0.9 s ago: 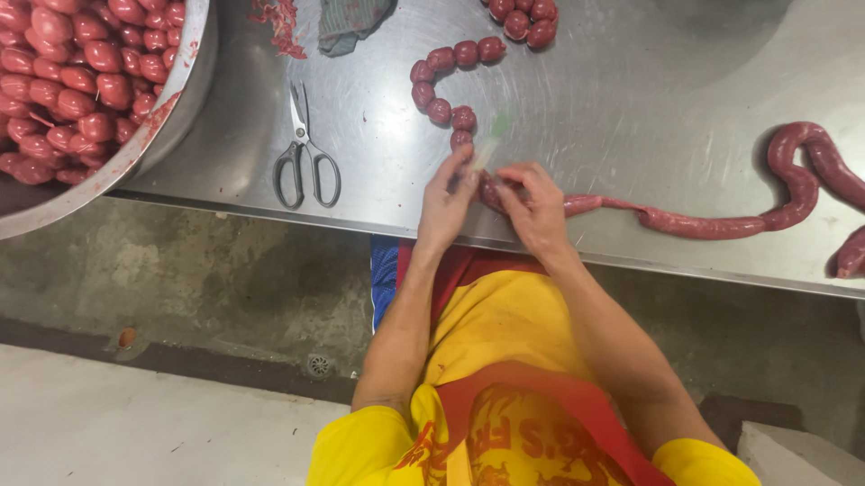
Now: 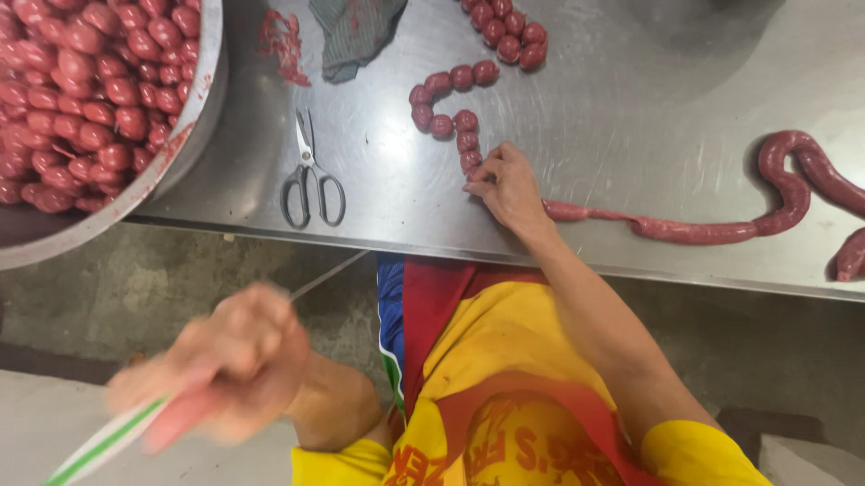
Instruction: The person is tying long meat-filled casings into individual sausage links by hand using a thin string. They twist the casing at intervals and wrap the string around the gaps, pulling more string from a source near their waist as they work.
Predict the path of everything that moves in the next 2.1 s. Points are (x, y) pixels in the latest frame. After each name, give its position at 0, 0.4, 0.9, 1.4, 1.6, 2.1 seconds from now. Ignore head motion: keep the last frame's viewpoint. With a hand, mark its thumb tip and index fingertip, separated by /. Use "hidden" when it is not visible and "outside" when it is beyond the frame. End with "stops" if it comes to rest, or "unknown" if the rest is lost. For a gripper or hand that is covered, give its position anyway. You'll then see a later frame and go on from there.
long red sausage casing, partly tied into links: (560, 211) (577, 213) (572, 211) (561, 217) (555, 216) (563, 219)
green and white string shuttle: (115, 435) (481, 214) (586, 157) (478, 170) (494, 238) (368, 306)
left hand: (173, 408)/(193, 372) (463, 232)/(469, 203) (581, 179)/(576, 168) (480, 199)/(476, 166) (491, 237)/(498, 219) (408, 322)/(420, 320)
right hand: (472, 184)/(480, 176) (505, 209)/(512, 187) (493, 230)/(495, 200) (494, 211)/(494, 196) (489, 215)/(494, 197) (482, 212)/(492, 205)

